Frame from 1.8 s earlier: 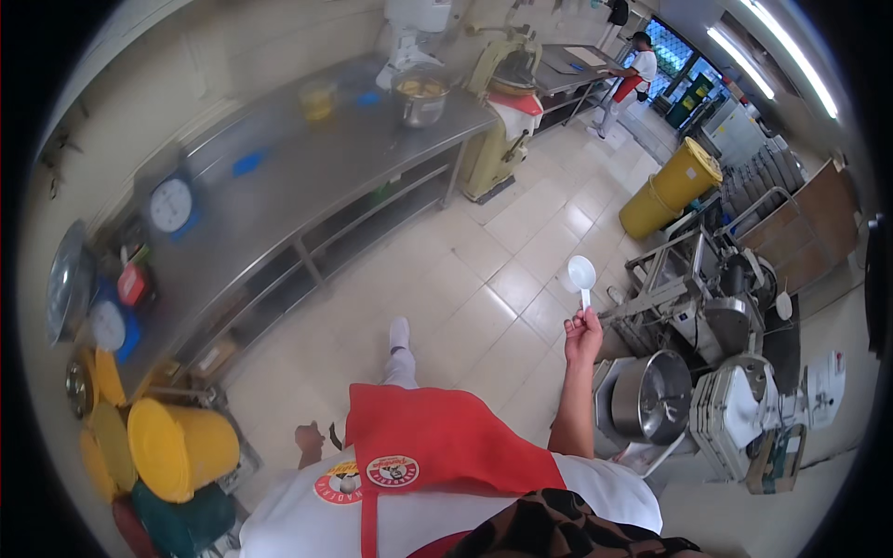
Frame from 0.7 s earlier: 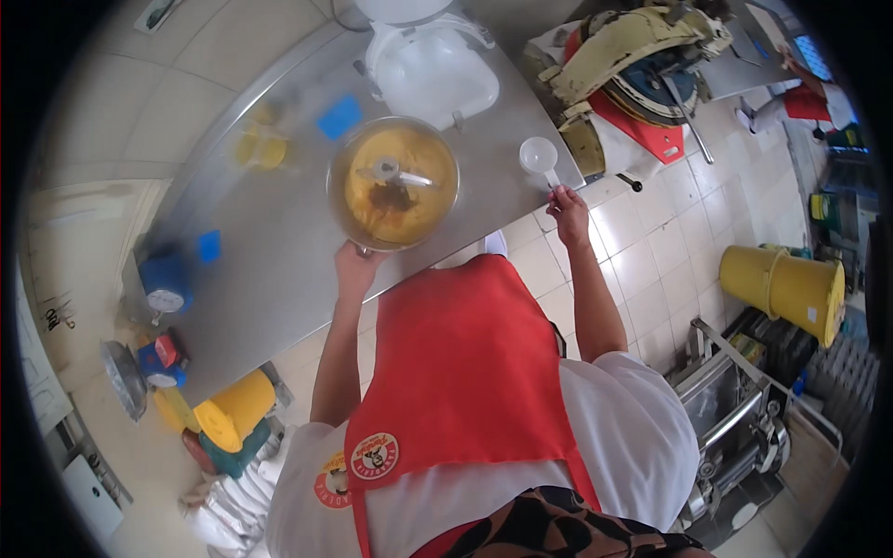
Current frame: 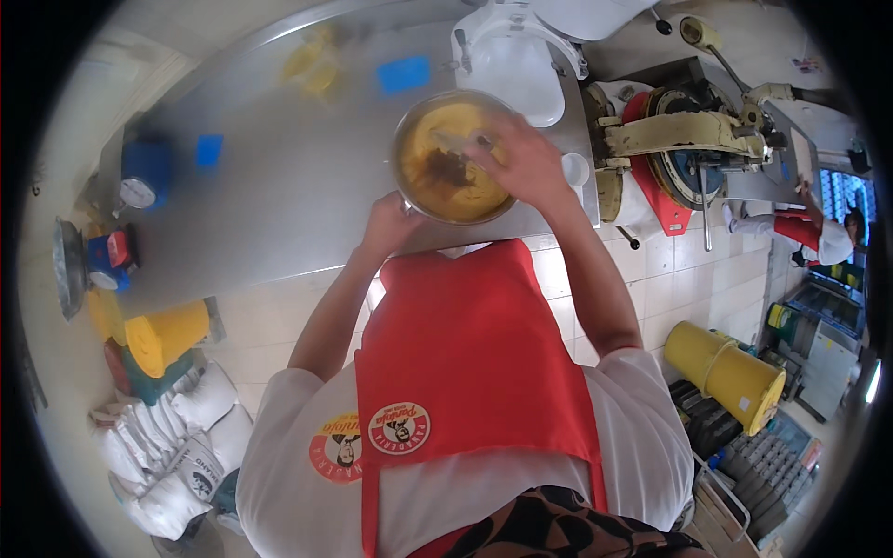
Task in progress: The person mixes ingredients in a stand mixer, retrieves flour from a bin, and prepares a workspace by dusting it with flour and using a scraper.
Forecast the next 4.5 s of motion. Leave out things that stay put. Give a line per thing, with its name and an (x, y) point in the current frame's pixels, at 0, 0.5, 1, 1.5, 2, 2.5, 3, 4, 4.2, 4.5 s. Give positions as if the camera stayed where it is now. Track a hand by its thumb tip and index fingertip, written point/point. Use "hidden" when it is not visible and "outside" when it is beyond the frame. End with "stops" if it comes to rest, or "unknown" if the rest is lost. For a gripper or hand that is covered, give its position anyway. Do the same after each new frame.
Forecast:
steel mixing bowl with yellow dough: (455, 158) (413, 171) (416, 172) (439, 164) (449, 158) (481, 146) (528, 112) (523, 57) stops
metal mixer paddle: (467, 145) (483, 147) (484, 136) (488, 151) (475, 152) (473, 165) (525, 139) (557, 57) (553, 56) (544, 70)
left hand: (430, 214)/(417, 202) (454, 212)/(435, 195) (452, 211)/(438, 194) (451, 209)/(439, 194) (439, 211)/(425, 197) (410, 136)/(405, 153) (459, 116)/(461, 130) (496, 43)/(492, 52) (492, 38)/(488, 46) (484, 57)/(482, 68)
right hand: (480, 144)/(492, 125) (500, 147)/(517, 148) (489, 138)/(503, 136) (485, 148)/(495, 147) (460, 146)/(480, 143) (542, 142)/(538, 148) (581, 108)/(574, 112) (607, 43)/(608, 53) (603, 38)/(605, 48) (599, 50)/(604, 56)

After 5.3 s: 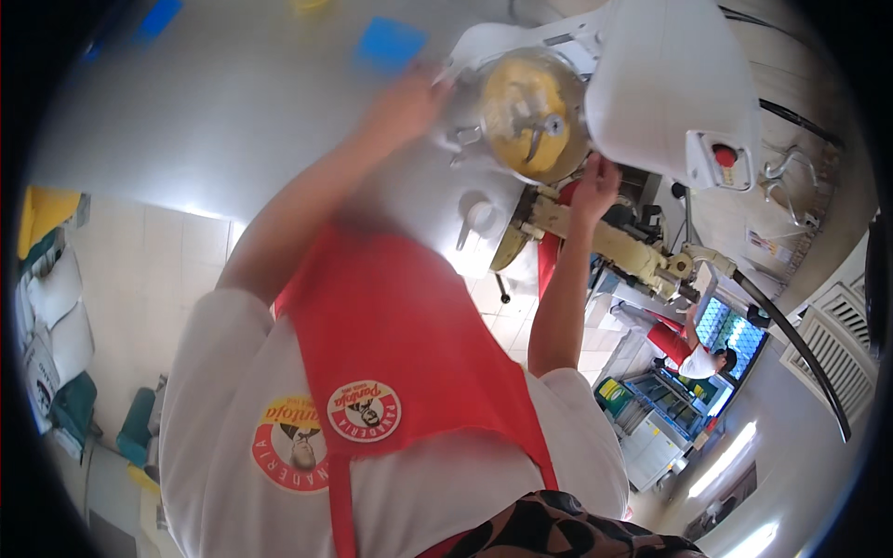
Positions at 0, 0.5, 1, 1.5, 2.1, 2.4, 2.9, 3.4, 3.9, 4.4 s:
metal mixer paddle: (539, 127) (548, 118) (560, 109) (542, 124) hidden hidden hidden hidden hidden hidden
left hand: (449, 83)/(439, 80) (518, 133)/(521, 117) (547, 147)/(537, 118) (539, 131)/(544, 110) (513, 109)/(527, 91) (496, 77)/(516, 66) (483, 102)/(490, 82) (513, 122)/(510, 100) (528, 53)/(540, 44) (591, 19)/outside
right hand: (592, 158)/(597, 154) (555, 111)/(574, 111) (557, 107)/(572, 108) (557, 123)/(572, 109) (539, 107)/(541, 96) (531, 105)/(534, 98) (551, 114)/(554, 111) (542, 97)/(546, 96) (539, 107)/(565, 102) (542, 124)/(554, 129)

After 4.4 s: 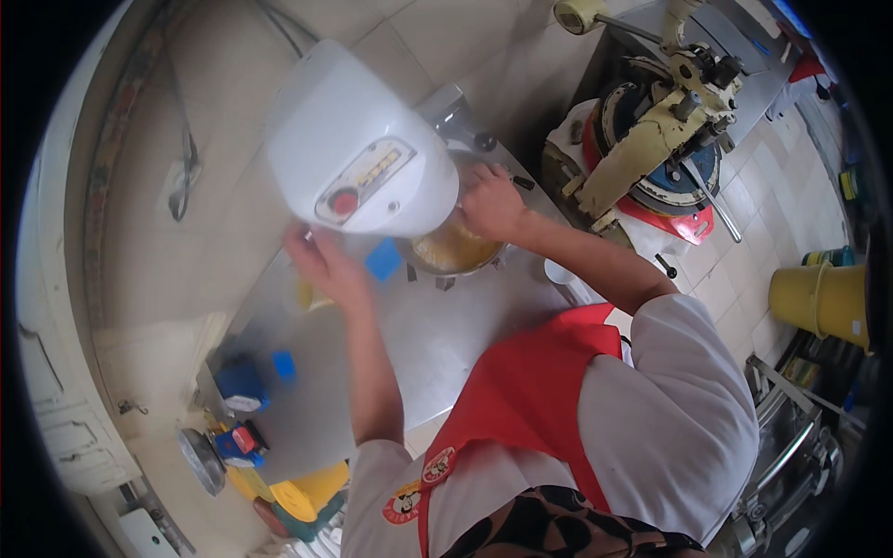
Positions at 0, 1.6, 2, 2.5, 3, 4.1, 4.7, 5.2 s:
white plastic measuring cup: (560, 272) (560, 272) (560, 272) (560, 272) (560, 268) (484, 198) (500, 195) (563, 253)
left hand: (319, 226)/(302, 213) (373, 176)/(313, 154) (359, 193)/(302, 163) (357, 187)/(306, 160) (333, 189)/(302, 160) (339, 182)/(297, 163) (341, 179)/(302, 161) (356, 177)/(306, 154)
right hand: (451, 215)/(467, 196) (433, 105)/(422, 81) (446, 222)/(430, 162) (464, 199)/(466, 149) (577, 277)/(573, 283) (513, 214)/(516, 204) (540, 215)/(532, 204) (583, 261)/(583, 261)

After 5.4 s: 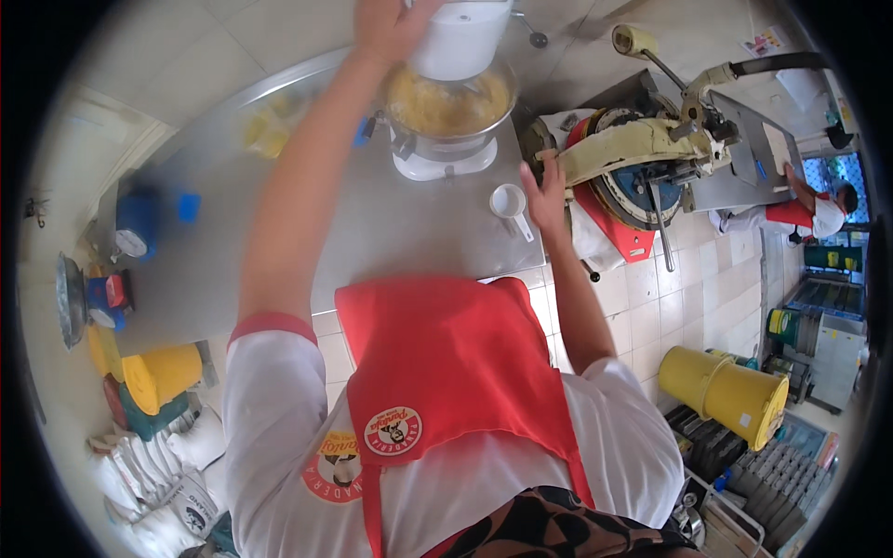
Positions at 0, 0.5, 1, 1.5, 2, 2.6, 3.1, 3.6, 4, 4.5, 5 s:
left hand: outside outside (467, 91)/(436, 48) (466, 94)/(445, 57) (440, 93)/(421, 62) (456, 89)/(425, 55) (457, 92)/(426, 54) (485, 99)/(446, 68) (493, 100)/(430, 46) (483, 102)/(416, 50) (457, 89)/(430, 55)
right hand: (520, 174)/(547, 155) (441, 94)/(481, 40) (446, 94)/(476, 47) (457, 96)/(494, 53) (441, 99)/(472, 51) (448, 95)/(485, 46) (448, 95)/(477, 52) (471, 97)/(477, 82) (477, 91)/(479, 72) (469, 94)/(476, 78) (447, 102)/(483, 46)

